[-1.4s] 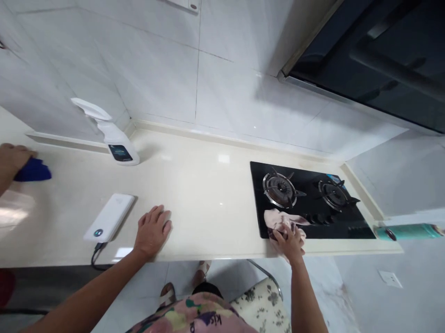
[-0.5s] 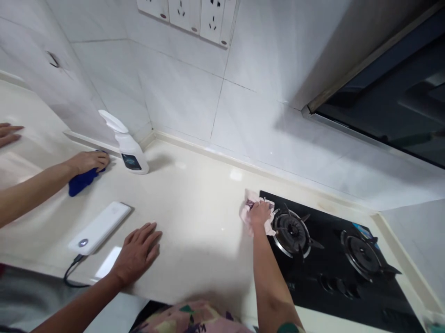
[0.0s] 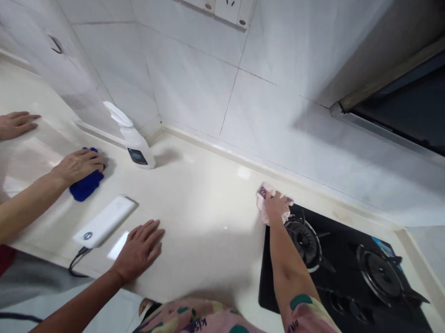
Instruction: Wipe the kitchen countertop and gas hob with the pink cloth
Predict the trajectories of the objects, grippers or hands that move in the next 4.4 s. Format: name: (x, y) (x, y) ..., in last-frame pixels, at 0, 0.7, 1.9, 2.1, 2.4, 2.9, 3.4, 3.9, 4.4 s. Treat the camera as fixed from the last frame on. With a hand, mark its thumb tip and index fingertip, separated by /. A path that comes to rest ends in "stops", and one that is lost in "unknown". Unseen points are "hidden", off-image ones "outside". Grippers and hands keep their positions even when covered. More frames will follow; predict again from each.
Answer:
pink cloth: (272, 203) (246, 213) (245, 227) (236, 265) (220, 251) (197, 244) (215, 240) (185, 177) (186, 250)
left hand: (158, 244)/(163, 232) (159, 243)/(164, 232) (159, 242)/(164, 232) (160, 242)/(164, 232) (159, 242)/(165, 232) (209, 262)/(210, 235) (234, 262)/(235, 238) (195, 175)/(193, 163) (195, 258)/(199, 237)
right hand: (269, 193)/(275, 193) (245, 211)/(251, 202) (242, 229)/(248, 219) (233, 274)/(241, 260) (213, 250)/(223, 239) (258, 243)/(261, 235) (259, 248)/(269, 239) stops

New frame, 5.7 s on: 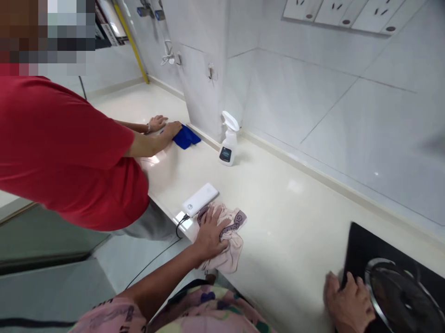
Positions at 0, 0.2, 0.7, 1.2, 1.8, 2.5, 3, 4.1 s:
pink cloth: (222, 237) (239, 212) (287, 253) (218, 241) (282, 272) (272, 236) (279, 253) (278, 243)
left hand: (223, 240)/(229, 221) (242, 217)/(246, 201) (297, 274)/(303, 253) (220, 248)/(227, 231) (290, 293)/(301, 270) (281, 248)/(286, 231) (268, 255)/(272, 241) (265, 286)/(266, 270)
right hand: (332, 275)/(347, 271) (334, 275)/(347, 271) (337, 275)/(348, 271) (337, 276)/(348, 271) (337, 276)/(348, 271) (335, 274)/(347, 269) (337, 274)/(346, 268) (295, 292)/(296, 281)

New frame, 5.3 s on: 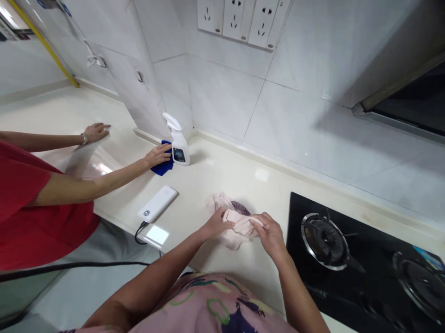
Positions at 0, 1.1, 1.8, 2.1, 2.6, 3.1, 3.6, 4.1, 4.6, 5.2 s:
pink cloth: (234, 222) (265, 195) (252, 196) (249, 201) (241, 187) (259, 184) (236, 201) (232, 218) (230, 218) (250, 220)
right hand: (253, 219)/(249, 220) (348, 190)/(336, 184) (309, 189)/(303, 193) (304, 199)/(300, 201) (300, 182)/(296, 178) (348, 185)/(347, 195) (281, 181)/(283, 187) (273, 243)/(271, 240) (258, 217)/(259, 217) (261, 221)/(261, 213)

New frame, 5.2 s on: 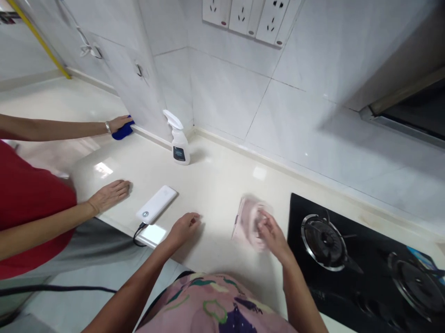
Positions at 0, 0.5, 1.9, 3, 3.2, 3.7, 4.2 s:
pink cloth: (252, 222) (244, 221) (270, 225) (250, 214) (272, 202) (207, 175) (241, 194)
left hand: (197, 222)/(200, 218) (196, 210)/(197, 206) (199, 208)/(196, 202) (201, 214)/(198, 198) (203, 215)/(199, 201) (203, 215)/(197, 198) (200, 212)/(196, 197)
right hand: (264, 224)/(263, 214) (234, 226)/(240, 212) (263, 222)/(276, 214) (241, 212)/(241, 201) (261, 198)/(267, 191) (195, 174)/(197, 163) (232, 191)/(235, 182)

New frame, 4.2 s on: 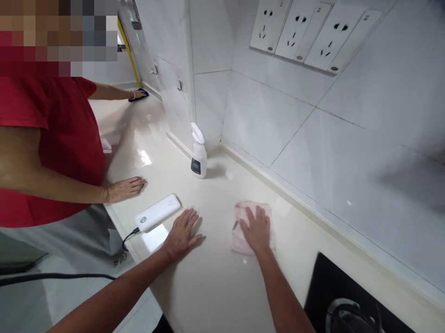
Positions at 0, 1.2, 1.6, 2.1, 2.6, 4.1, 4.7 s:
pink cloth: (252, 228) (191, 258) (205, 228) (260, 295) (204, 251) (182, 285) (208, 323)
left hand: (199, 234)/(199, 215) (194, 269)/(198, 246) (219, 239)/(218, 219) outside/(280, 305) (218, 272)/(225, 244) (178, 332)/(200, 287) outside
right hand: (242, 221)/(248, 210) (236, 284)/(236, 267) outside/(312, 323) outside/(311, 325) outside/(312, 326) outside/(313, 328) outside/(312, 326)

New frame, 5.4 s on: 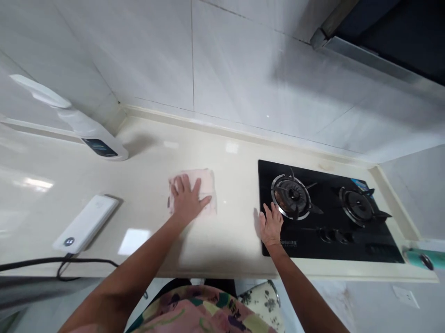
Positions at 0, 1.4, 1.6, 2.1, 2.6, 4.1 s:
pink cloth: (193, 192) (233, 249) (240, 246) (210, 205) (252, 264) (270, 244)
left hand: (209, 197)/(198, 180) (223, 236)/(227, 220) (181, 217)/(183, 203) (168, 218)/(172, 203) stops
right hand: (261, 214)/(264, 205) (245, 240)/(244, 230) (229, 244)/(235, 228) (193, 212)/(204, 195) (250, 264)/(255, 258) (260, 250)/(266, 240)

